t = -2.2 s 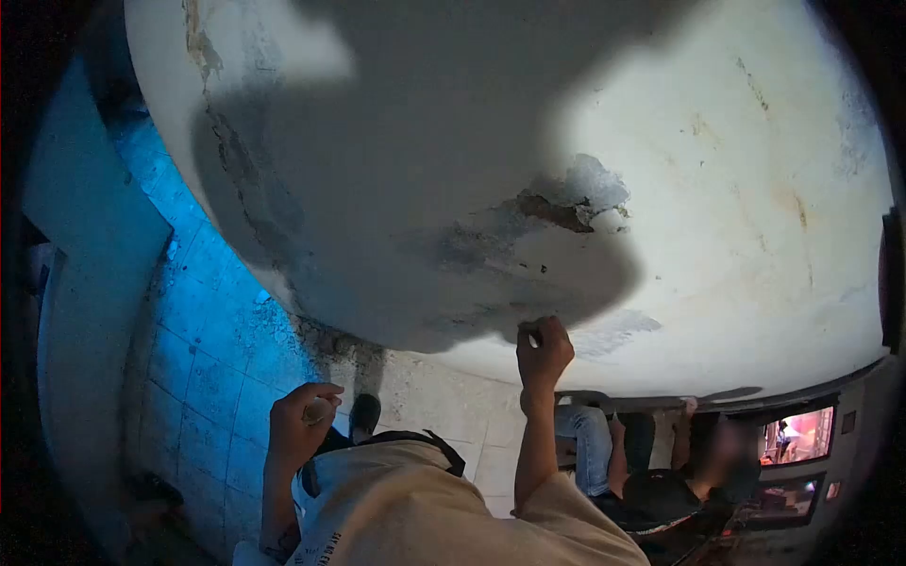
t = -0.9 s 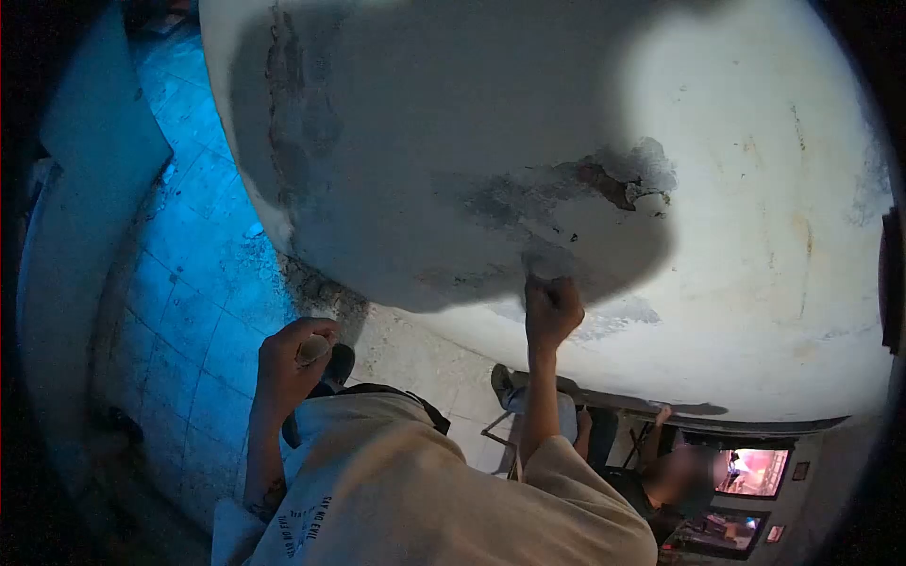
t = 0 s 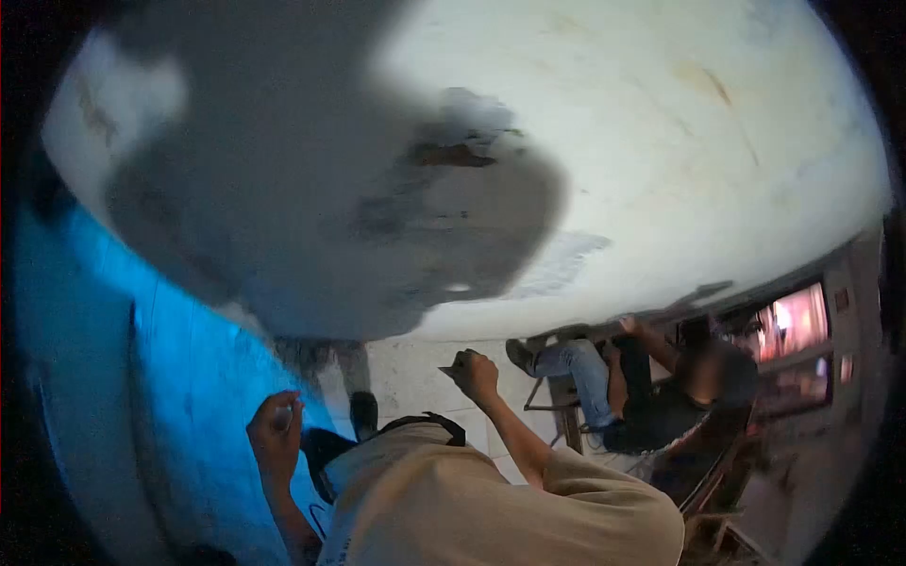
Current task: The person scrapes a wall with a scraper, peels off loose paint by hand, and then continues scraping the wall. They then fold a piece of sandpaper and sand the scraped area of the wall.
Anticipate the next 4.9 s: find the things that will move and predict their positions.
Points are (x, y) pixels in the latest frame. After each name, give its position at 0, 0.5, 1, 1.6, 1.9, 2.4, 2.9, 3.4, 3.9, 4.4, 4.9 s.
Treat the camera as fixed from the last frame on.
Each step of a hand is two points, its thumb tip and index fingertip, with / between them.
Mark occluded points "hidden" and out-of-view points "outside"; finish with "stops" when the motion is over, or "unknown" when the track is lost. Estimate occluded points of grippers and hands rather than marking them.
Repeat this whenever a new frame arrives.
flat metal scraper: (450, 371) (492, 420) (490, 433) (487, 430) (493, 424) (452, 334) (471, 270) (454, 263) (464, 265) (450, 258) (454, 259)
small piece of sandpaper: (285, 417) (385, 386) (402, 401) (413, 398) (414, 392) (409, 425) (322, 400) (345, 392) (345, 375) (350, 366) (331, 365)
left hand: (295, 405)/(294, 398) (408, 387)/(407, 378) (422, 404)/(425, 395) (433, 398)/(436, 389) (432, 393)/(438, 383) (415, 434)/(428, 412) (341, 393)/(341, 378) (363, 388)/(363, 376) (362, 377)/(362, 373) (366, 366)/(365, 365) (349, 366)/(346, 359)
right hand: (442, 368)/(458, 367) (492, 424)/(500, 426) (488, 435)/(497, 438) (486, 430)/(493, 429) (491, 422)/(493, 414) (458, 337)/(458, 329) (471, 277)/(469, 271) (460, 276)/(456, 263) (468, 286)/(463, 262) (452, 273)/(451, 251) (458, 278)/(454, 261)

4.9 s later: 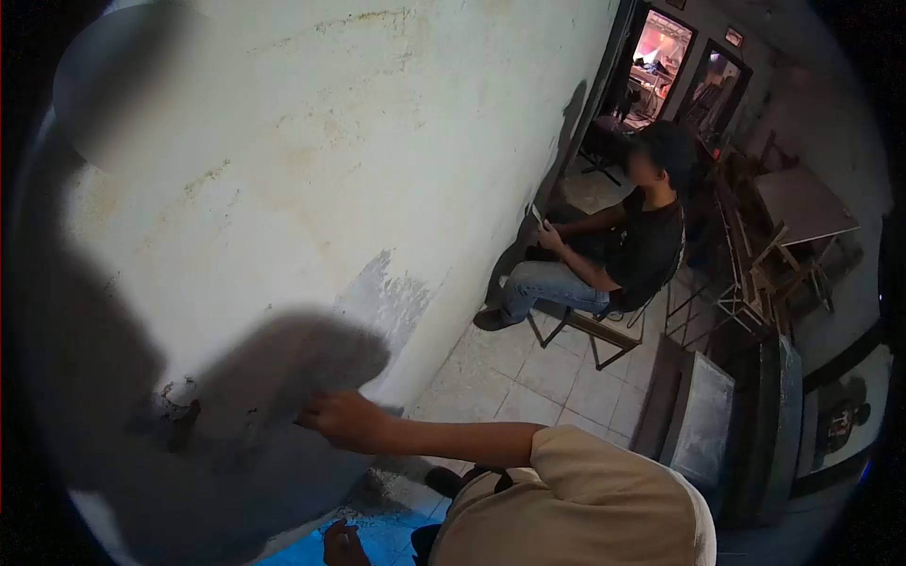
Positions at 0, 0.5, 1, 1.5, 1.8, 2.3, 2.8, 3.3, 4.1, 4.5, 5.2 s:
flat metal scraper: (304, 419) (304, 409) (329, 399) (324, 427) (313, 413) (328, 406) (309, 417) (319, 402) (309, 424) (318, 413) (313, 429)
small piece of sandpaper: (343, 541) (366, 546) (366, 562) (363, 559) outside (361, 558) (362, 552) (358, 557) (357, 556) (359, 556) outside
left hand: (351, 530)/(347, 526) (372, 530)/(365, 525) (372, 540)/(364, 534) (367, 543)/(360, 536) (359, 549)/(353, 544) (367, 540)/(361, 534) (367, 537)/(359, 531) (365, 538)/(357, 532) (358, 537)/(351, 531) (366, 541)/(359, 535) (380, 547)/(374, 544)
right hand: (322, 426)/(306, 420) (326, 409)/(312, 406) (335, 399)/(327, 397) (332, 423)/(324, 423) (326, 411)/(313, 407) (342, 409)/(340, 405) (322, 416)/(320, 413) (340, 403)/(334, 399) (322, 420)/(319, 418) (334, 412)/(331, 408) (327, 424)/(321, 424)

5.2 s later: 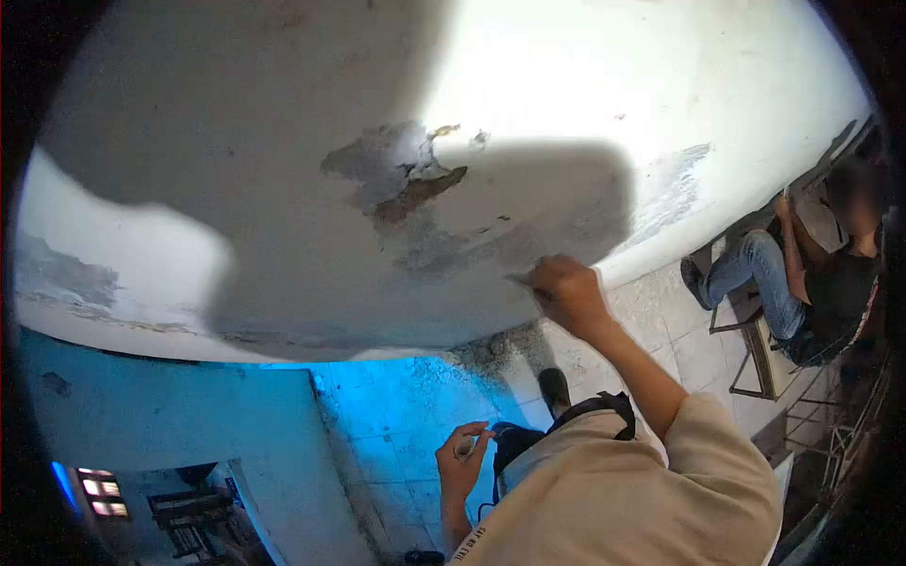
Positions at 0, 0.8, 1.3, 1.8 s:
flat metal scraper: (521, 280) (529, 380) (550, 314) (475, 358)
small piece of sandpaper: (466, 447) (519, 395) (538, 355) (533, 316)
left hand: (486, 431)/(482, 424) (505, 363)/(507, 343) (546, 321)/(562, 306) (458, 355)/(492, 355)
right hand: (539, 283)/(535, 280) (532, 393)/(530, 362) (537, 370)/(550, 341) (540, 337)/(552, 299)

